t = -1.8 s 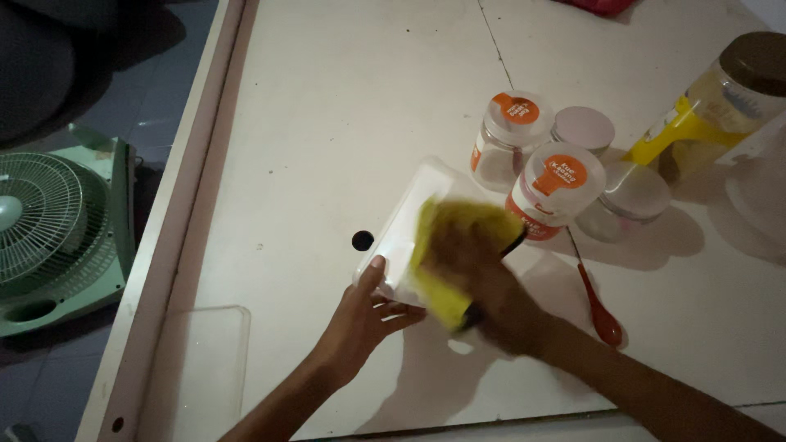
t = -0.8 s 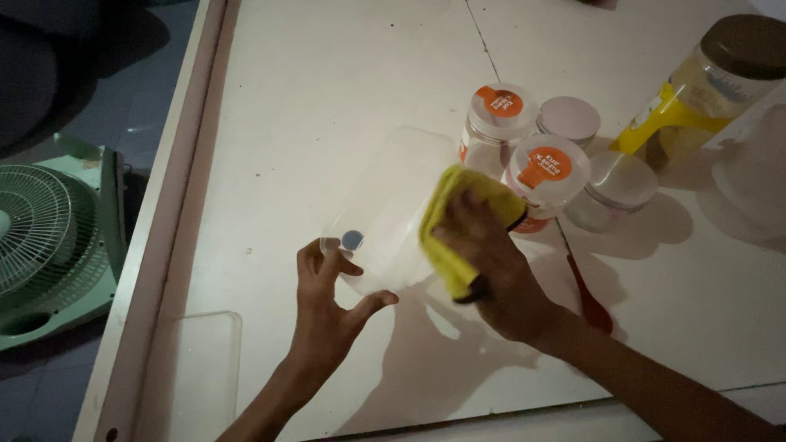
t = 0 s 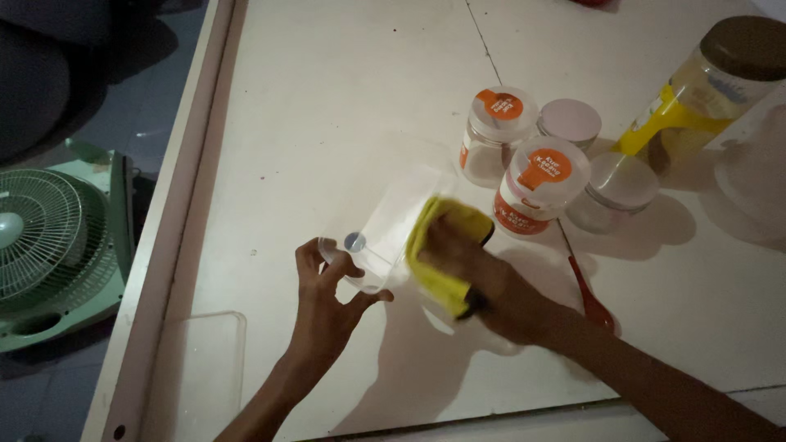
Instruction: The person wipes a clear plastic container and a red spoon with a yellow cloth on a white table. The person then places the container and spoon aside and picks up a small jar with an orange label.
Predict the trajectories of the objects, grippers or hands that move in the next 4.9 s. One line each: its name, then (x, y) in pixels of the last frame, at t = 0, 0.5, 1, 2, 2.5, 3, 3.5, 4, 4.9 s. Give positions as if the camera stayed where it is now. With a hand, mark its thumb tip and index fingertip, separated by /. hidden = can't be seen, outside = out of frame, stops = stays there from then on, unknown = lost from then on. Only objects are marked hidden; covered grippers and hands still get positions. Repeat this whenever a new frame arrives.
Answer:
clear rectangular plastic container: (391, 215) (392, 216) (384, 217) (542, 298) (563, 305) (441, 296) (308, 283) (281, 253) (249, 252)
yellow cloth with black trim: (447, 252) (453, 243) (461, 271) (698, 257) (683, 311) stops
left hand: (389, 298)/(358, 276) (392, 303)/(363, 276) (390, 292)/(360, 264) (534, 385)/(512, 346) (543, 387)/(529, 344) (393, 364)/(387, 336) (293, 339)/(270, 324) (269, 335)/(243, 313) (274, 326)/(256, 310)
right hand: (451, 290)/(422, 256) (455, 294)/(428, 251) (479, 293)/(458, 254) (710, 302)/(687, 255) (660, 278)/(649, 269) (492, 271)/(507, 266) (341, 295)/(316, 294) (324, 256)/(304, 257) (315, 263)/(284, 262)

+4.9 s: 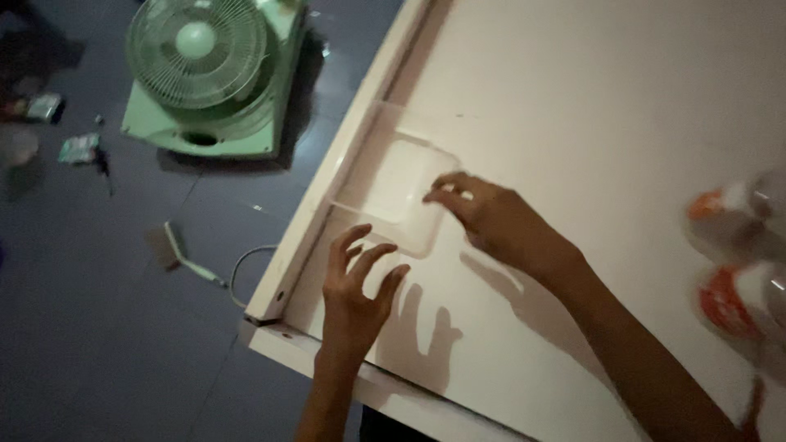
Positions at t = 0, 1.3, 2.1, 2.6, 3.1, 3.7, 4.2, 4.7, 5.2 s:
red spoon: (752, 411) hidden (734, 360) (613, 262) (523, 218) (538, 212) (548, 206) stops
small jar with orange label: (745, 301) (745, 301) (745, 301) (745, 301) (745, 301) (745, 301) (745, 301) (745, 301) outside
left hand: (405, 268)/(393, 244) (681, 367)/(688, 330) (723, 343)/(702, 320) (586, 252)/(601, 245) (510, 187)/(505, 196) (537, 183)/(542, 178) (620, 258)/(622, 244) (696, 298)/(692, 271) (717, 312)/(733, 296)
right hand: (463, 212)/(430, 197) (748, 359)/(733, 349) (751, 319)/(750, 319) (699, 339)/(697, 344) (624, 339)/(627, 343) (611, 317)/(614, 320) (662, 311)/(665, 306) outside (771, 288)/outside

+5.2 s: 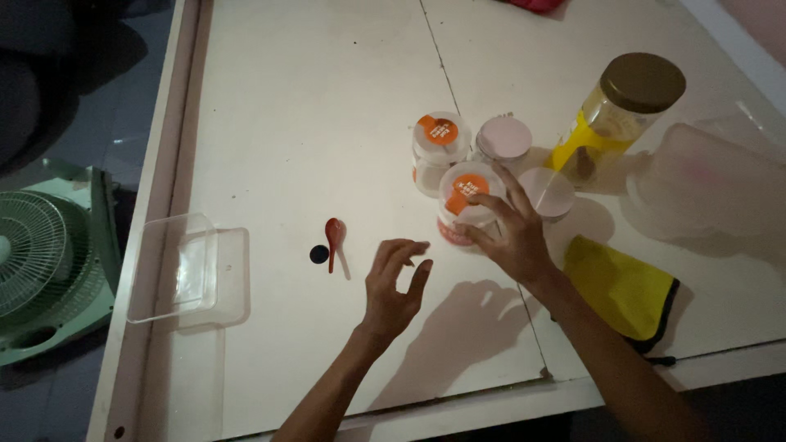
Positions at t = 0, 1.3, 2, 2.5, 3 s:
small jar with orange label: (470, 204) (444, 264) (438, 262) (437, 255) (449, 248)
left hand: (429, 262)/(425, 247) (448, 297)/(441, 241) (447, 297)/(431, 233) (439, 288)/(418, 225) (453, 294)/(418, 221)
right hand: (459, 230)/(472, 196) (470, 226)/(460, 213) (470, 233)/(459, 215) (493, 245)/(463, 187) (450, 260)/(454, 200)

